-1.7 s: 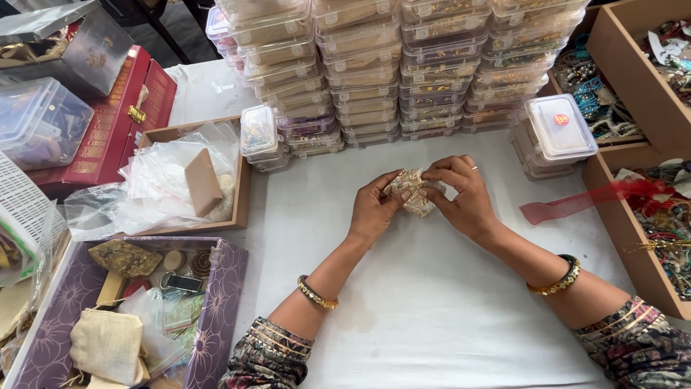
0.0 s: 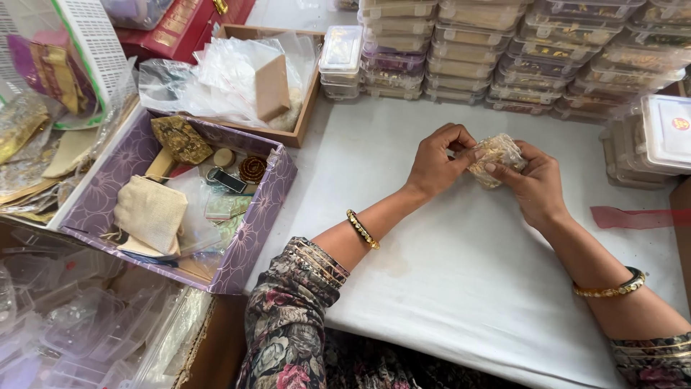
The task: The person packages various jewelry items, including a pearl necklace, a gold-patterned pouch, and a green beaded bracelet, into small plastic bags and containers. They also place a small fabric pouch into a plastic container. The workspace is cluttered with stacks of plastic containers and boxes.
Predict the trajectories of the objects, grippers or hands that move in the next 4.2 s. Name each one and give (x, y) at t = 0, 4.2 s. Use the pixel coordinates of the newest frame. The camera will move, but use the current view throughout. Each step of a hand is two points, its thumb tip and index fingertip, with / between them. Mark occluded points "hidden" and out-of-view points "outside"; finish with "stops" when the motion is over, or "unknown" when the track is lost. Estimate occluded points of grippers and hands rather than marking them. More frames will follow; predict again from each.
gold-patterned pouch: (496, 159) (534, 163)
left hand: (482, 152)/(473, 150) (497, 186)/(483, 122)
right hand: (491, 164)/(493, 148) (536, 169)/(542, 155)

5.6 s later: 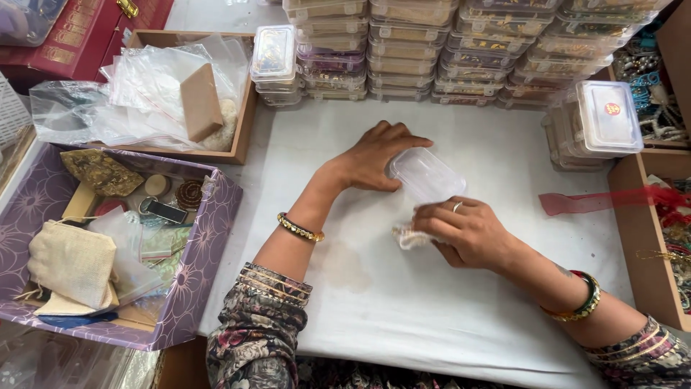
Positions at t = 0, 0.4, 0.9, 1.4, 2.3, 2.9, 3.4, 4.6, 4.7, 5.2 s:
gold-patterned pouch: (411, 234) (415, 220) (429, 196) (466, 168) (464, 167) (452, 187) (438, 183) (449, 187) (454, 185) (454, 176)
clear lidded plastic container: (429, 176) (428, 157) (435, 153) (440, 178) (444, 174) (454, 174) (451, 176) (454, 182) (459, 183) (458, 177)
left hand: (394, 187)/(429, 146) (407, 176)/(418, 127) (411, 180)/(423, 126) (414, 194)/(449, 133) (411, 197)/(441, 119) (435, 201)/(456, 132) (418, 168)/(443, 123) (420, 184)/(435, 165) (416, 189)/(433, 169) (428, 201)/(424, 179)
right hand: (425, 238)/(418, 231) (430, 223)/(419, 213) (439, 203)/(440, 188) (463, 177)/(467, 170) (462, 175)/(473, 169) (475, 186)/(458, 174) (456, 191)/(453, 183) (442, 200)/(454, 195) (447, 199)/(458, 197) (470, 179)/(477, 165)

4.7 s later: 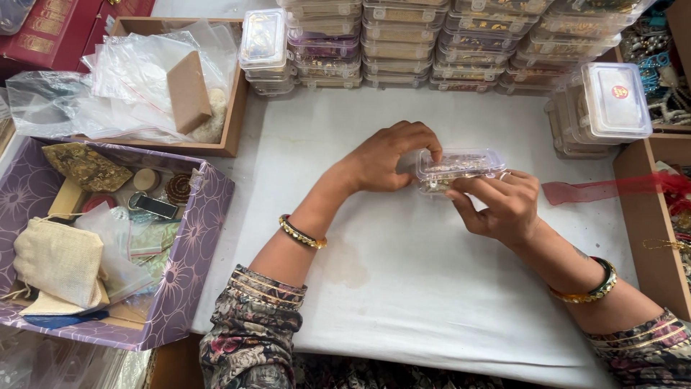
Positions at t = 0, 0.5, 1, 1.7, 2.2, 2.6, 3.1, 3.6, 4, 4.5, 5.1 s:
gold-patterned pouch: (453, 174) (453, 164) (450, 168) (446, 165) (569, 70) (604, 71) (252, 37) (255, 14) (260, 25) stops
clear lidded plastic container: (459, 172) (458, 166) (453, 170) (449, 166) (570, 75) (602, 77) (254, 38) (259, 18) (261, 27) stops
left hand: (413, 178)/(432, 157) (426, 190)/(422, 167) (430, 194)/(426, 159) (420, 191)/(432, 154) (429, 176)/(434, 110) (422, 181)/(429, 142) (427, 176)/(435, 118) (429, 160)/(432, 119) (426, 174)/(431, 141) (419, 168)/(428, 139) (422, 163)/(432, 138)
right hand: (446, 188)/(457, 187) (470, 167)/(477, 152) (453, 193)/(451, 146) (458, 194)/(448, 147) (548, 129)/(584, 94) (578, 127)/(617, 99) (259, 71)/(265, 34) (250, 64)/(271, 32) (278, 52)/(285, 22) outside outside

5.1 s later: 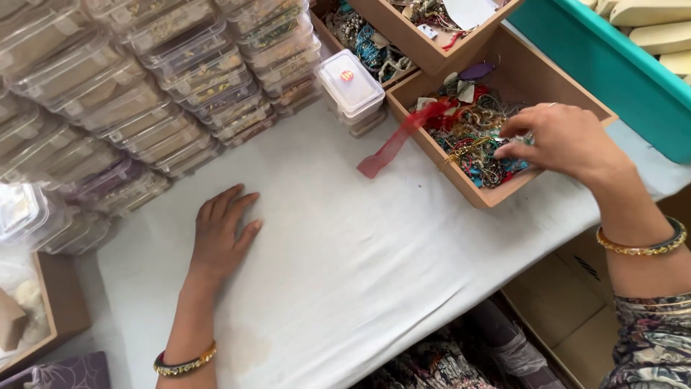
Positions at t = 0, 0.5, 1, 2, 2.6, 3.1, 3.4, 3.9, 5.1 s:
green beaded bracelet: (520, 140) (500, 87) (221, 198) (247, 185) (232, 175) (257, 174) (244, 178) (228, 186) (265, 182)
left hand: (259, 222)/(254, 196) (268, 220)/(264, 195) (189, 216)/(210, 204) (214, 174)/(219, 168) (206, 170)/(211, 152) (243, 173)/(263, 186) (219, 170)/(241, 169) (204, 171)/(226, 174) (253, 173)/(262, 176)
right hand: (498, 151)/(504, 132) (513, 64)/(511, 64) (191, 232)/(185, 194) (268, 185)/(268, 191) (275, 198)/(266, 196) (283, 167)/(276, 164) (281, 173)/(276, 172) (275, 190)/(271, 183) (267, 178)/(263, 164)

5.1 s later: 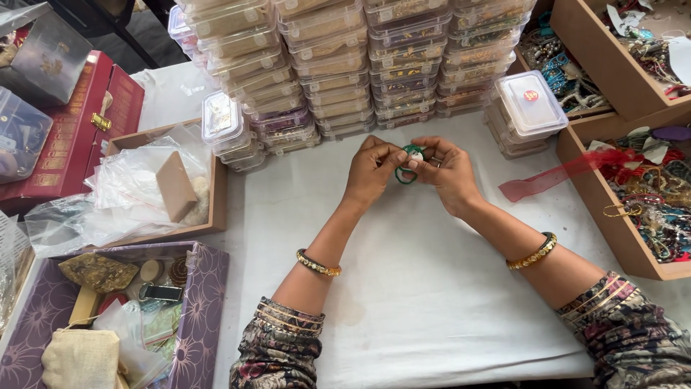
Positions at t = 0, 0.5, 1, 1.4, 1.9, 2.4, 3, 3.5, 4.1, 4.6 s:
green beaded bracelet: (408, 163) (414, 155) (412, 158) (413, 155) (410, 169) (412, 166) (412, 171) (410, 171) (395, 175) (388, 181)
left hand: (403, 150)/(406, 157) (408, 171)/(404, 144) (398, 171)/(400, 160) (406, 171)/(398, 151) (407, 171)/(411, 154) (400, 181)/(417, 164) (403, 184)/(414, 175) (396, 170)/(410, 154) (234, 184)/(232, 144) (146, 185)/(129, 172)
right hand: (412, 160)/(412, 146) (421, 149)/(420, 141) (417, 155)/(411, 142) (420, 154)/(415, 142) (411, 168)/(403, 156) (417, 170)/(408, 159) (414, 172)/(404, 162) (410, 172)/(402, 164) (397, 172)/(390, 164) (391, 182)/(385, 171)

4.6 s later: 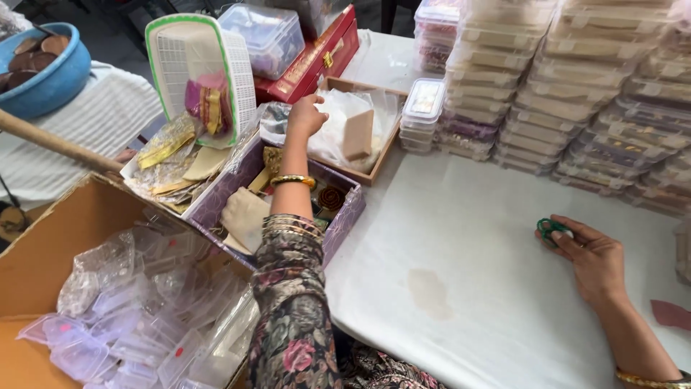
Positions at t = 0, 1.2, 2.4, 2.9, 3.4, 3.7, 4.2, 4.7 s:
green beaded bracelet: (552, 230) (566, 228) (552, 239) (528, 248) (543, 248) (556, 249) (532, 260) (544, 258)
small clear plastic bag: hidden (532, 227) (516, 203) (507, 202) (507, 214) (515, 231) (515, 237) (527, 241)
left hand: (328, 116)/(322, 100) (514, 237)/(542, 199) (506, 225)/(503, 221) (504, 218)/(497, 216) (505, 236)/(508, 225) (508, 244)/(521, 230) (513, 243)/(529, 230) (531, 246)/(545, 238)
right hand: (556, 233)/(553, 219) (571, 230)/(571, 216) (558, 240)/(552, 228) (529, 250)/(525, 235) (544, 249)/(544, 234) (557, 248)/(556, 234) (535, 262)/(528, 246) (547, 259)/(544, 247)

